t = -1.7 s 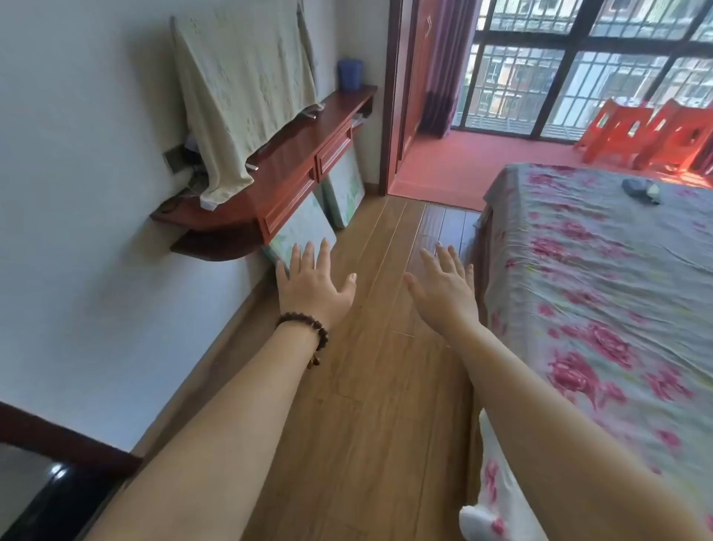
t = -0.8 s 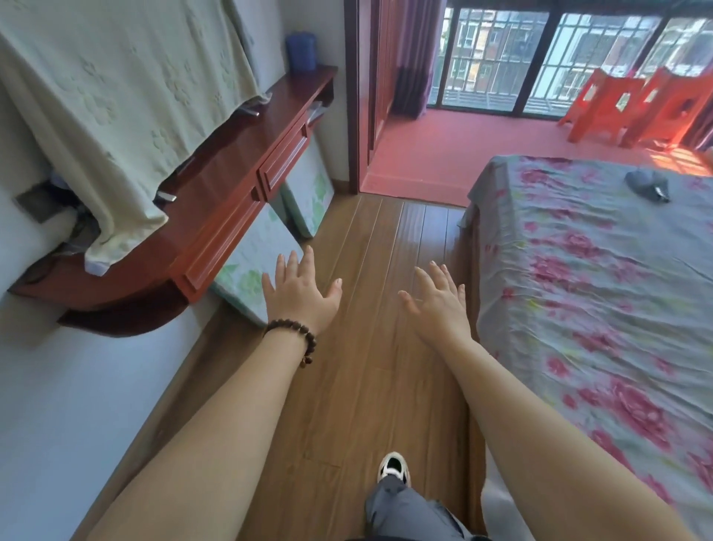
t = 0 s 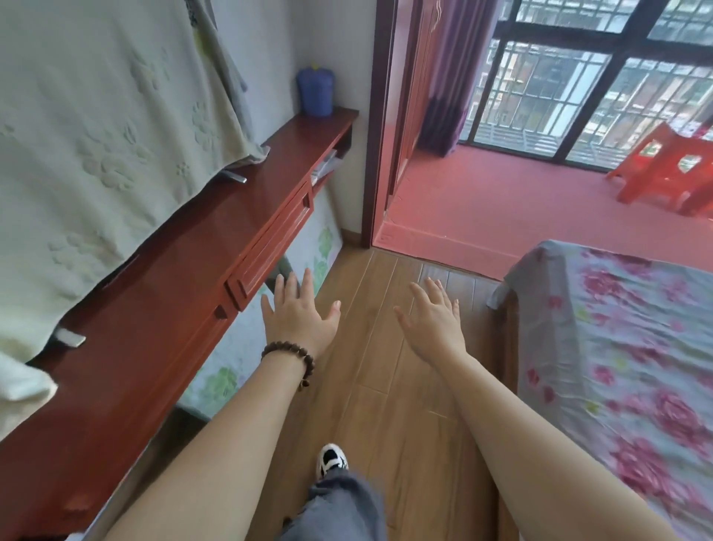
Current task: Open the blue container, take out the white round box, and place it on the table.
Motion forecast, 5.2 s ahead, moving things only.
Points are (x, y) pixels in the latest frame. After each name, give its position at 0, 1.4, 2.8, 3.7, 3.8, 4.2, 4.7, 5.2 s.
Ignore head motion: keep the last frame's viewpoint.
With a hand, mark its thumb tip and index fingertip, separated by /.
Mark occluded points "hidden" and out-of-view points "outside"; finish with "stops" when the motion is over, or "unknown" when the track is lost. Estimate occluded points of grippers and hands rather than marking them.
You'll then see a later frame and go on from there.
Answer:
blue lid with yellow knob: (315, 72) (315, 72) (330, 66) (345, 120) stops
white round box: hidden hidden (319, 91) (319, 91) (319, 91) (319, 91) (319, 92) (318, 75)
left hand: (334, 299)/(304, 266) (332, 91)/(312, 81) (328, 82)/(300, 77) (328, 82)/(298, 76) (328, 82)/(299, 77) (327, 81)/(299, 75) stops
right hand: (400, 305)/(413, 281) (359, 89)/(360, 81) (333, 60)/(330, 60) (346, 110)/(344, 107) (345, 105)/(343, 100) (320, 76)/(313, 76) (312, 83)/(313, 94) (320, 73)/(316, 69)

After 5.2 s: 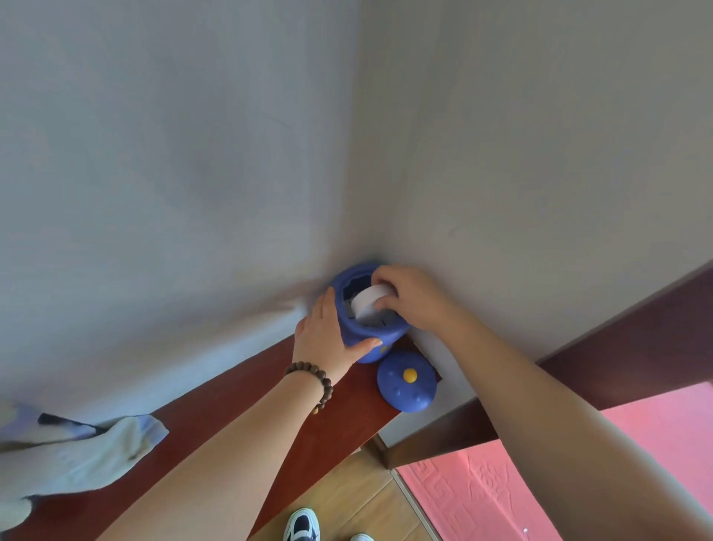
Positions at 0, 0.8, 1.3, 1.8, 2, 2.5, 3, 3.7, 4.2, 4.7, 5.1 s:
blue lid with yellow knob: (407, 380) (407, 380) (407, 380) (407, 380) (407, 380) (407, 380) (407, 380) (408, 375) (389, 294) (368, 296) (375, 297)
white round box: (373, 302) (130, 513) outside outside outside stops
left hand: (376, 333)/(336, 282) outside outside outside outside outside/(76, 512) (358, 400)/(311, 354) (381, 335)/(329, 287) (381, 335)/(332, 288) (381, 336)/(331, 289) (346, 338)/(308, 295)
right hand: (377, 302)/(377, 286) (131, 503)/(135, 473) outside outside outside (223, 525)/(242, 485) (409, 408)/(414, 386) (416, 375)/(420, 376) (400, 294)/(401, 283) (381, 294)/(375, 291) (363, 310)/(372, 283)

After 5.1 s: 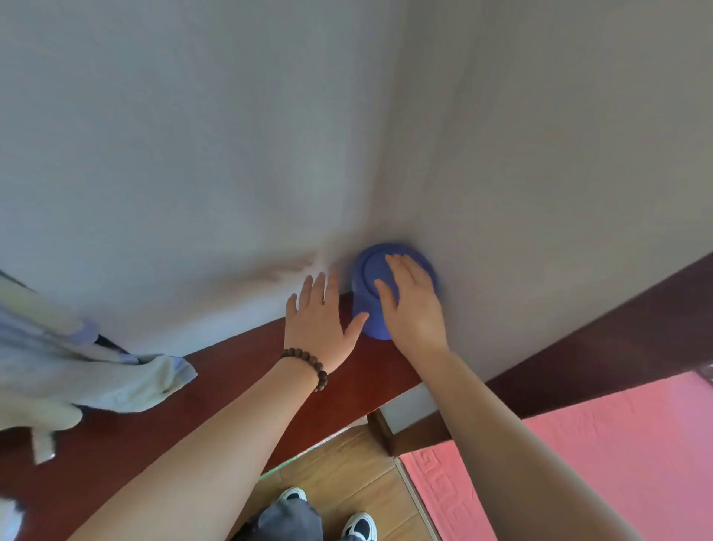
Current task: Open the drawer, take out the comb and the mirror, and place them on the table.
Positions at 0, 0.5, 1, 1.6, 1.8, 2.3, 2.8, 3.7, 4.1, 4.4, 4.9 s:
red-fronted wooden drawer: hidden hidden (115, 540) (115, 540) outside outside outside outside stops
left hand: (363, 307)/(330, 265) (131, 491)/(73, 478) outside outside outside outside outside outside outside outside outside
right hand: (381, 281)/(392, 257) (195, 443)/(208, 399) outside outside outside outside outside outside outside outside outside

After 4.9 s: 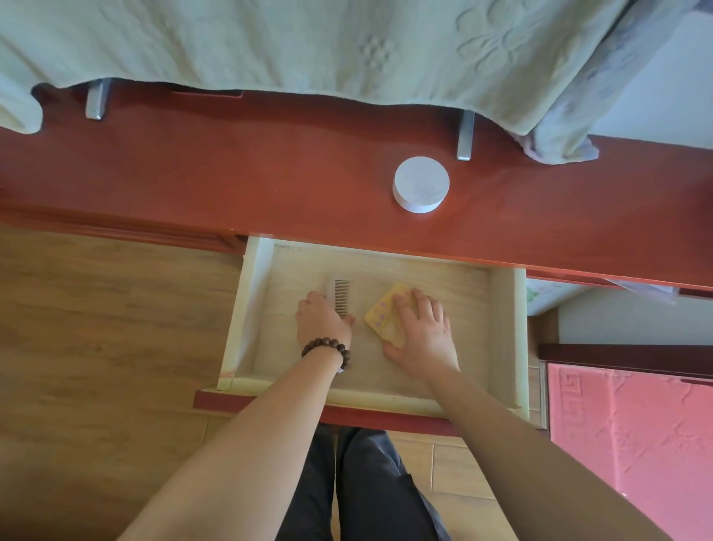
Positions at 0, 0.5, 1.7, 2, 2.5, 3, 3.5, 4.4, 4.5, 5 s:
red-fronted wooden drawer: (359, 416) (359, 416) (359, 416) (359, 416) (359, 416) (370, 418) (378, 339) (378, 265) stops
white comb: (338, 301) (283, 260) (326, 162) stops
yellow hand mirror: (393, 316) (365, 269) (389, 168) stops
left hand: (351, 314)/(324, 303) (297, 274)/(288, 278) (347, 203)/(315, 160) (326, 211)/(300, 170) (327, 368)/(296, 328) (316, 423)/(210, 416) (329, 339)/(241, 336) (333, 257)/(263, 244) (330, 259)/(263, 239) (304, 276)/(266, 245)
right hand: (384, 338)/(398, 293) (347, 294)/(376, 243) (362, 170)/(395, 150) (381, 198)/(406, 170) (393, 379)/(446, 338) (405, 439)/(511, 448) (417, 352)/(510, 363) (419, 258)/(496, 273) (419, 260)/(495, 269) (434, 289)/(470, 265)

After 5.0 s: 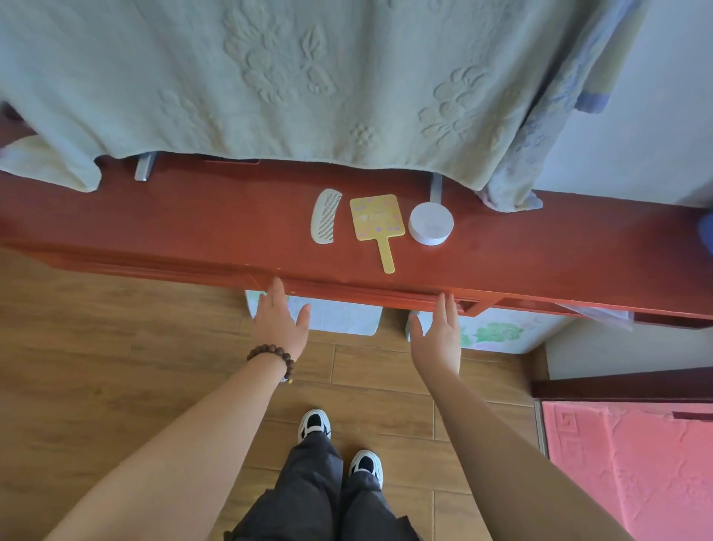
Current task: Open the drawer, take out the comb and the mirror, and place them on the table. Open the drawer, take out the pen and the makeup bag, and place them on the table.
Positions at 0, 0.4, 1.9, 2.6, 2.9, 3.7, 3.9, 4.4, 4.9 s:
red-fronted wooden drawer: (139, 269) (139, 269) (142, 272) (132, 285) (120, 318) (98, 383) (90, 397) (51, 405) (51, 405)
left hand: (306, 303)/(274, 278) (250, 349)/(225, 323) (43, 250)/(115, 271) (27, 277)/(102, 291) (10, 311)/(89, 321) outside/(64, 383) outside/(57, 396) outside/(20, 419) (16, 330)/(29, 323)
right hand: (415, 312)/(444, 292) (331, 340)/(341, 318) (223, 268)/(224, 284) (223, 296)/(217, 306) (211, 330)/(207, 335) (187, 403)/(191, 395) (176, 420)/(186, 408) (119, 420)/(118, 425) (77, 338)/(81, 343)

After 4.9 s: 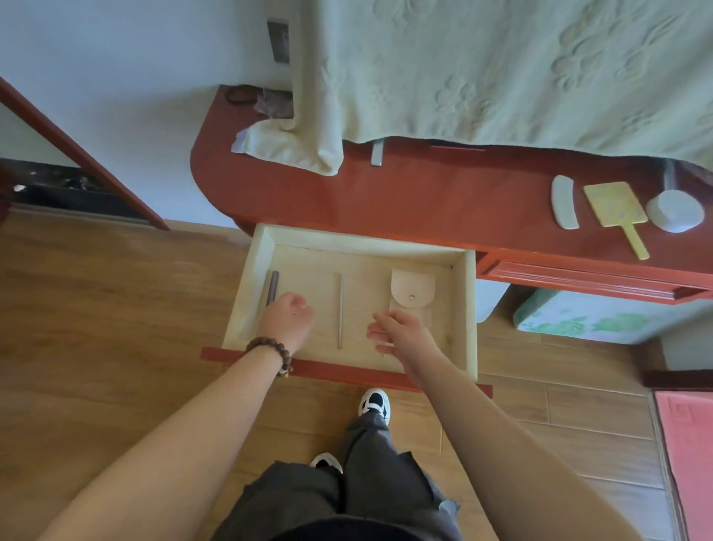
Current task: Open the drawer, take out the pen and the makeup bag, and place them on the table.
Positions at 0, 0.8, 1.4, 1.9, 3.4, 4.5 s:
dark brown pen: (272, 293) (294, 296) (328, 248) (467, 180) (475, 195) (475, 195)
thin silver pen: (340, 311) (332, 303) (361, 254) (517, 204) stops
beige makeup bag: (412, 309) (412, 309) (412, 309) (412, 309) (412, 309) (422, 200)
left hand: (308, 304)/(306, 299) (292, 305)/(284, 279) (331, 258)/(326, 247) (472, 191)/(461, 177) (375, 274)/(366, 263) (350, 237)/(340, 210)
right hand: (374, 313)/(371, 318) (328, 311)/(339, 301) (360, 260)/(363, 258) (515, 205)/(516, 202) (420, 293)/(431, 288) (420, 195)/(438, 192)

